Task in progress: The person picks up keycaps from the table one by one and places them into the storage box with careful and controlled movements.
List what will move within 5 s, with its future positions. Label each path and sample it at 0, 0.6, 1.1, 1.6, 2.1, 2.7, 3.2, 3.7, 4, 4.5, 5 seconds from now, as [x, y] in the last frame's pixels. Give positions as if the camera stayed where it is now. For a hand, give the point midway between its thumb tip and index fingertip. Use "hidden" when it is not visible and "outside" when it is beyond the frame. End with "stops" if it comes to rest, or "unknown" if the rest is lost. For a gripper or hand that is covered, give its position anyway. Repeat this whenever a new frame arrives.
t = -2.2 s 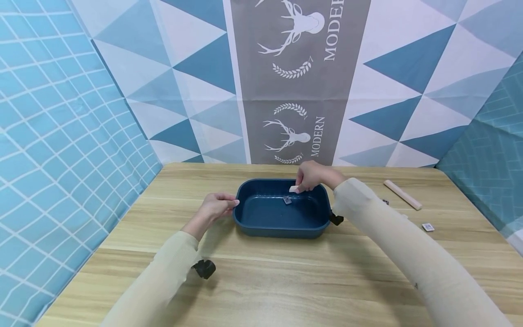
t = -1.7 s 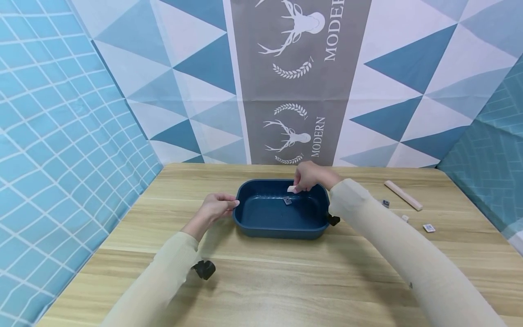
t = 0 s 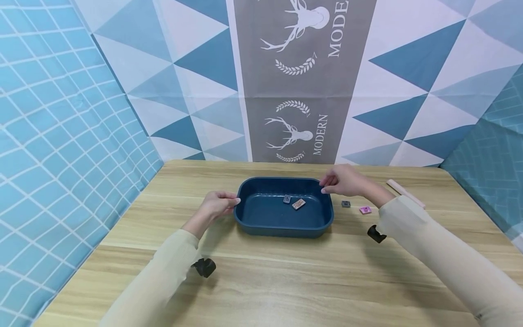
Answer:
right hand: [319, 190] [330, 196] [341, 200] [357, 201] [371, 204] [381, 209] [388, 214] [394, 215] [398, 216] [404, 222] [405, 222]

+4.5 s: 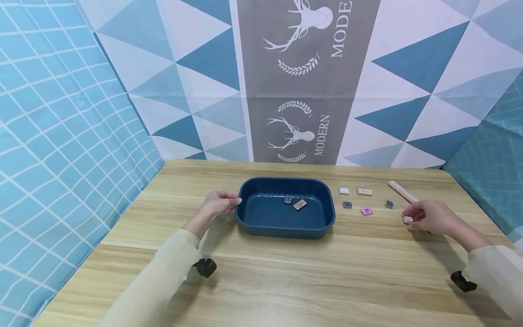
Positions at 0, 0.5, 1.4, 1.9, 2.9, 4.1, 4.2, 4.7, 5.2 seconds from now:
small square pale pink keycap: [408, 220] [408, 220] [397, 218] [396, 216] [387, 212] [370, 202] [369, 201] [367, 197] [359, 193]
right hand: [406, 224] [407, 224] [395, 222] [393, 221] [385, 216] [368, 206] [368, 205] [364, 202] [356, 198]

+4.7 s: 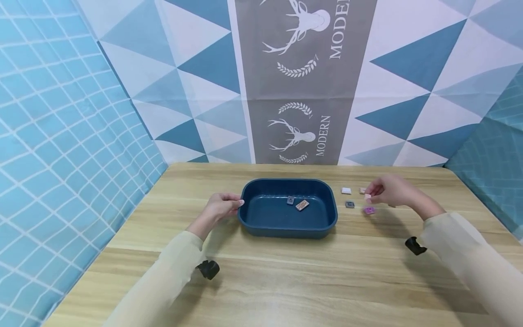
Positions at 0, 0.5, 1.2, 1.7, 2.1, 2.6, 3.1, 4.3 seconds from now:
small square pale pink keycap: [368, 196] [360, 192] [348, 182] [337, 183] [332, 184] [327, 186] [321, 188] [306, 191]
right hand: [366, 201] [357, 198] [346, 187] [335, 187] [332, 188] [325, 190] [318, 191] [304, 193]

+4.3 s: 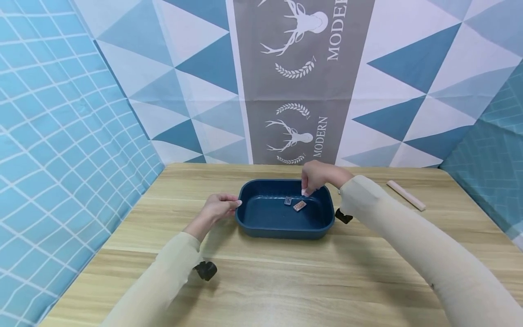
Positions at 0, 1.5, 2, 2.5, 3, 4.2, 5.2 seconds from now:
small square pale pink keycap: [304, 192] [297, 194] [291, 193] [271, 211] stops
right hand: [301, 194] [294, 195] [288, 196] [288, 196] [307, 193] [383, 200] [422, 214]

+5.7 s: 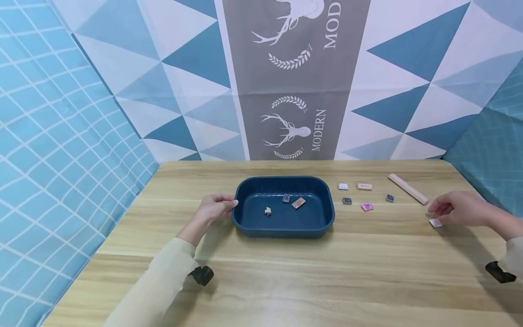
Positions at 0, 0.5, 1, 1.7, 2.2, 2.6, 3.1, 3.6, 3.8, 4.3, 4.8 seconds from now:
square white keycap: [435, 223] [435, 222] [434, 222] [424, 216] [418, 212] [413, 210] [410, 210] [401, 207] [398, 207] [396, 207] [388, 204]
right hand: [432, 221] [434, 228] [433, 227] [421, 221] [415, 217] [411, 215] [407, 215] [398, 213] [396, 212] [393, 211] [386, 209]

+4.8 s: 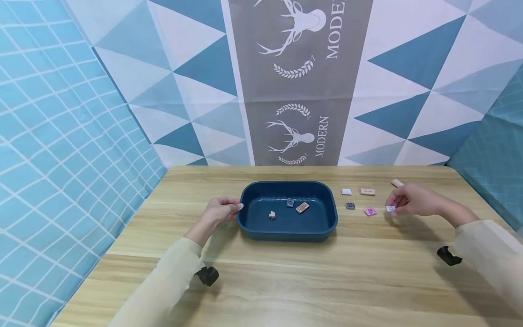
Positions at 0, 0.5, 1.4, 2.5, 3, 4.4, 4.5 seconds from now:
square white keycap: [391, 208] [382, 206] [382, 200] [371, 195] [367, 194] [348, 193] [345, 193]
right hand: [388, 213] [380, 211] [380, 204] [369, 200] [364, 199] [345, 197] [342, 197]

